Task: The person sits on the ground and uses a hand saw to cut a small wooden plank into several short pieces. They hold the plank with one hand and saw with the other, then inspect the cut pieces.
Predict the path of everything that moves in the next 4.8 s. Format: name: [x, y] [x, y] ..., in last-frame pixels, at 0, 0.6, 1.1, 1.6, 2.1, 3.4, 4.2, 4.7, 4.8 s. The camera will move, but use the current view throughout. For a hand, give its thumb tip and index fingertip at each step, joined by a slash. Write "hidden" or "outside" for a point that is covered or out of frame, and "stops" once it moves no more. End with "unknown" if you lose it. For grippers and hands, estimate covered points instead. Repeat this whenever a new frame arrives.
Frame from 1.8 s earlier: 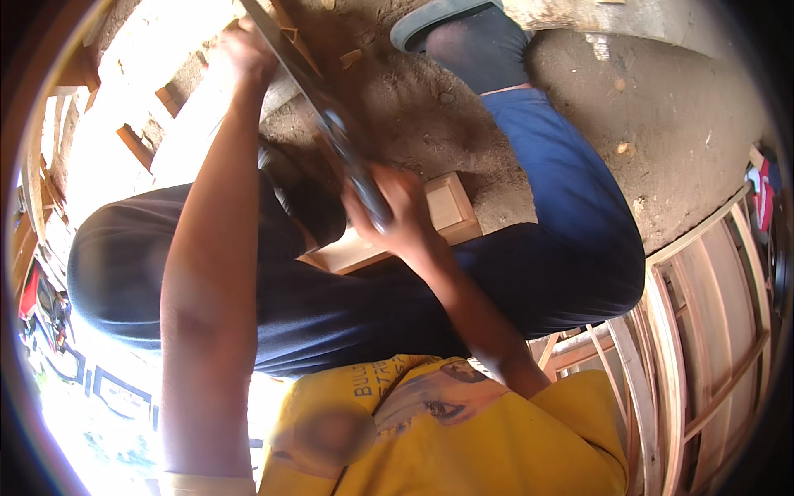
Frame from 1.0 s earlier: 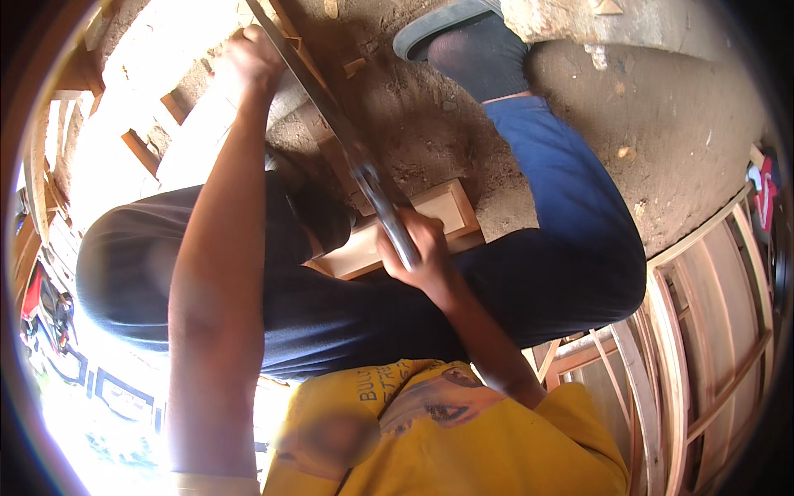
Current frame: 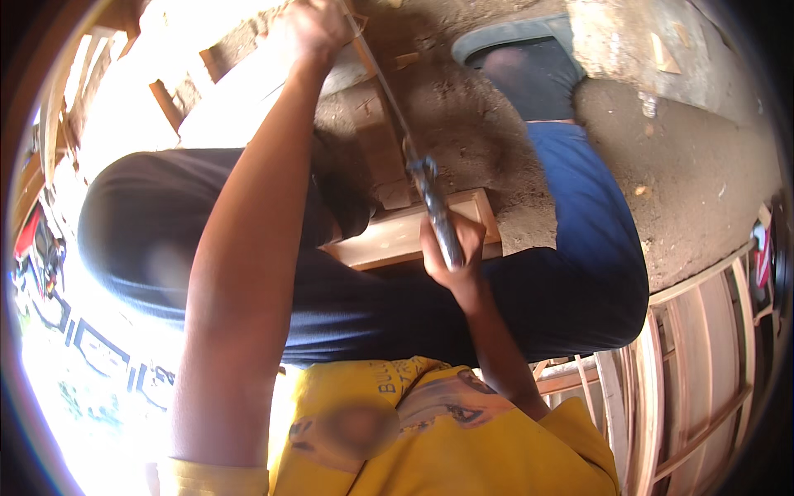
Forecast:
hand saw: [411, 146] [419, 138] [396, 72] [411, 142] [390, 103] [398, 137] [393, 144] [410, 139] [414, 151]
small wooden plank with pencil marks: hidden [296, 47] [298, 59] [295, 48] hidden hidden hidden [304, 28] [300, 33]
left hand: outside/[322, 11] outside/[320, 9] outside/[319, 11] outside/[312, 6] outside/[313, 9] outside/[309, 11] outside/[304, 7] [342, 2]/outside [349, 10]/[327, 3]
right hand: [418, 209]/[419, 207] [427, 203]/[428, 207] [415, 177]/[423, 191] [412, 205]/[419, 218] [403, 191]/[409, 202] [410, 198]/[413, 199] [410, 224]/[414, 227] [422, 218]/[427, 227] [421, 223]/[428, 232]

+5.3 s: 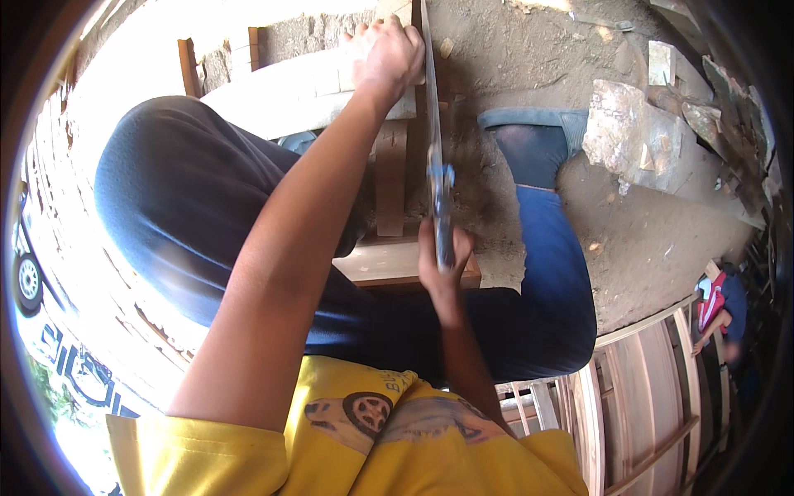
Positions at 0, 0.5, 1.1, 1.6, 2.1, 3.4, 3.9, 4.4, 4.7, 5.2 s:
hand saw: [437, 149] [437, 141] [426, 137] [420, 190] [426, 130] [423, 174] [425, 162] stops
small wooden plank with pencil marks: [350, 72] [348, 70] [350, 70] [347, 74] [339, 74] [336, 69] [322, 64] [333, 55] [340, 45] [356, 54]
left hand: [406, 32]/[392, 37] [406, 25]/[391, 31] [402, 22]/[389, 30] [394, 23]/[385, 35] [396, 22]/[382, 33] [394, 21]/[390, 24] [392, 54]/[372, 20] [397, 72]/[372, 26] [401, 62]/[386, 48] [407, 48]/[396, 38]
right hand: [423, 219]/[426, 235] [422, 216]/[422, 228] [401, 218]/[405, 231] [405, 237]/[407, 247] [409, 220]/[410, 232] [410, 245]/[413, 254] [412, 231]/[414, 241] [400, 224]/[403, 237] stops

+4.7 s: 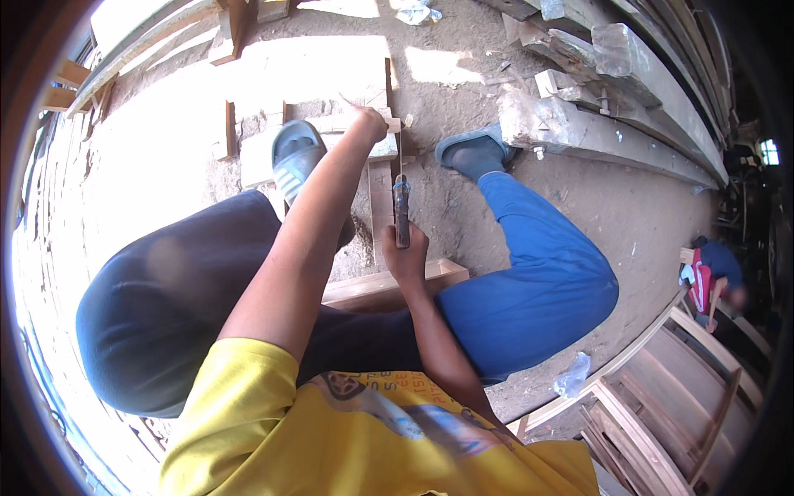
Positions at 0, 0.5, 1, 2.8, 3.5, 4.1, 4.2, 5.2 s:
hand saw: [401, 176] [405, 177] [406, 185] [400, 158] [394, 157] [404, 148] [403, 152] [410, 168]
small wooden plank with pencil marks: [341, 125] [353, 128] [352, 139] [356, 125] [348, 126] [347, 128] [345, 127] [359, 124]
left hand: [381, 134]/[370, 129] [386, 121]/[377, 118] [388, 100]/[383, 111] [382, 130]/[378, 119] [379, 128]/[375, 121] [391, 127]/[386, 121] [391, 127]/[385, 121] [393, 120]/[380, 114]
right hand: [390, 226]/[394, 239] [394, 226]/[398, 239] [399, 235]/[402, 247] [387, 213]/[391, 222] [392, 215]/[396, 225] [401, 210]/[405, 224] [402, 213]/[406, 226] [409, 209]/[414, 225]

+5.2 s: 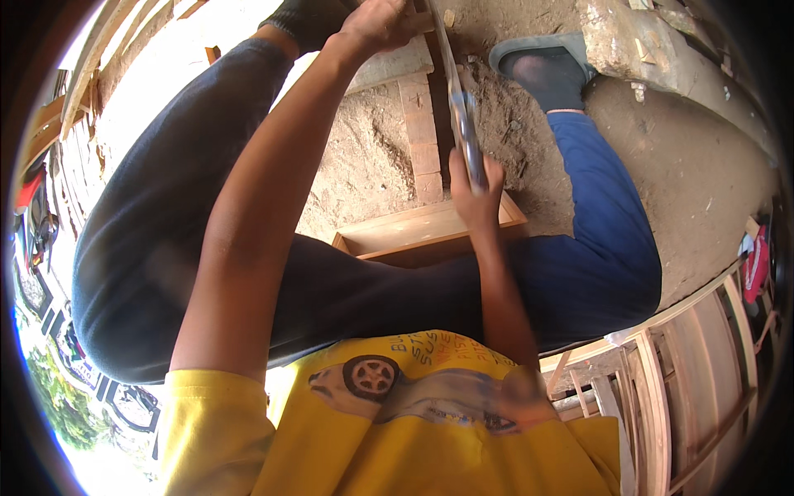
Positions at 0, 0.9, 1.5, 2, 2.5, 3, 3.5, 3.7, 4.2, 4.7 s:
hand saw: [455, 89] [451, 53] [457, 64] [462, 114] [460, 64] [472, 118] [467, 118] [462, 87] [456, 117] [440, 74]
small wooden plank with pencil marks: [378, 31] [387, 35] [392, 34] [387, 33] [384, 36] [382, 39] [380, 34] [374, 35] [358, 36] [365, 38]
left hand: [426, 20]/[407, 14] [430, 26]/[423, 6] [419, 23]/[416, 4] [412, 21]/[409, 7] [414, 21]/[408, 1] [424, 30]/[416, 9] [422, 16]/[405, 17] [425, 12]/[403, 14] [421, 27]/[410, 20] [416, 40]/[411, 27]
right hand: [455, 147]/[463, 169] [455, 136]/[456, 143] [459, 150]/[457, 148] [463, 158]/[461, 163] [460, 141]/[466, 161] [469, 185]/[473, 198] [466, 183]/[466, 190] [463, 164]/[462, 168] [456, 165]/[459, 177] [425, 139]/[433, 154]

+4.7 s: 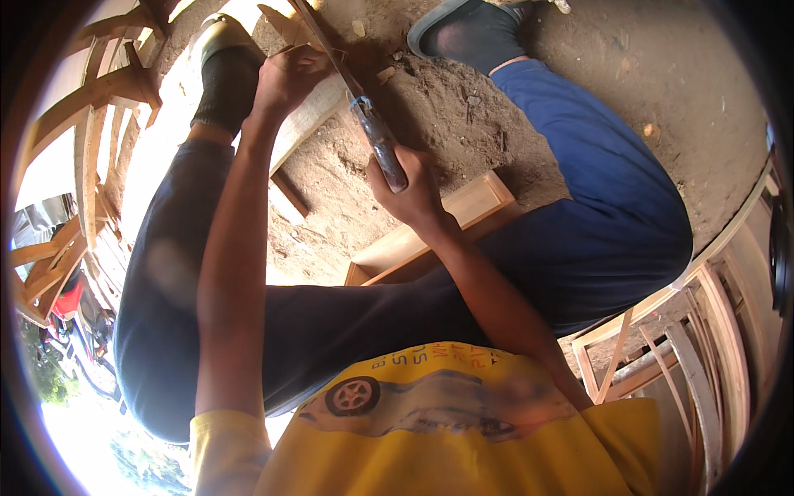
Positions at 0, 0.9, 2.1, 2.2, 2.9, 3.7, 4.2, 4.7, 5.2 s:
hand saw: [355, 92] [393, 142] [364, 66] [406, 137] [363, 58] [418, 136] [408, 116] [422, 32] hidden
small wooden plank with pencil marks: [285, 89] [302, 74] hidden hidden hidden hidden hidden [295, 76] [284, 92]
small wooden offcut: hidden hidden hidden hidden hidden hidden hidden [356, 82] [357, 53]
left hand: [330, 67]/[321, 57] [278, 12]/[291, 25] [283, 23]/[268, 20] [278, 22]/[265, 22] [273, 6]/[291, 13] [279, 12]/[283, 17] [282, 7]/[279, 11] [293, 10]/[286, 10] [354, 30]/[356, 29]
right hand: [368, 159]/[385, 170] [405, 186]/[412, 194] [395, 128]/[406, 146] [400, 142]/[406, 153] [398, 126]/[396, 120] [407, 162]/[399, 139] [420, 135]/[418, 121] [459, 138]/[455, 131] unknown

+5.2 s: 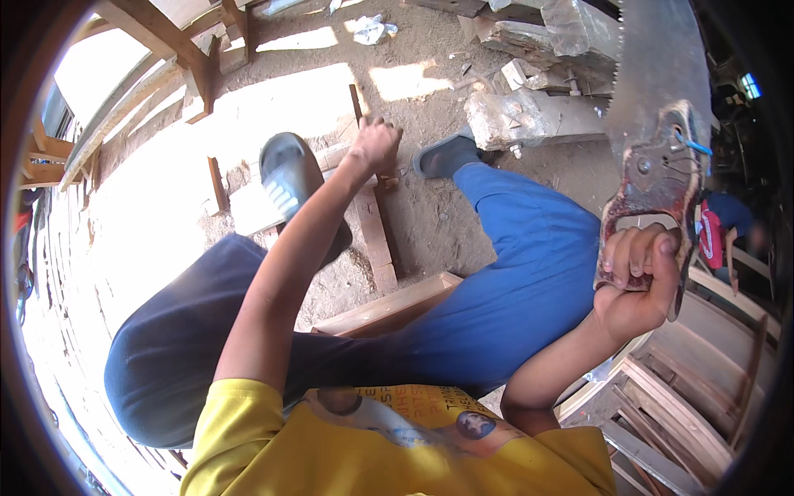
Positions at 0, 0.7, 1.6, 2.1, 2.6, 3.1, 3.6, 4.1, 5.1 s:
hand saw: [661, 118] [677, 121] [654, 36] [650, 45] [671, 52] [650, 49] [644, 44] [613, 29] [290, 14]
small wooden offcut: [396, 159] [391, 145] [383, 148] [409, 131] [451, 106] [532, 108] [537, 121] hidden hidden
left hand: [392, 144]/[392, 144] [395, 180]/[392, 170] [384, 182]/[382, 181] [390, 180]/[387, 180] [452, 119]/[445, 116] [529, 121]/[524, 117] [522, 133]/[522, 127] [441, 107]/[441, 97] [293, 385]/[264, 359]

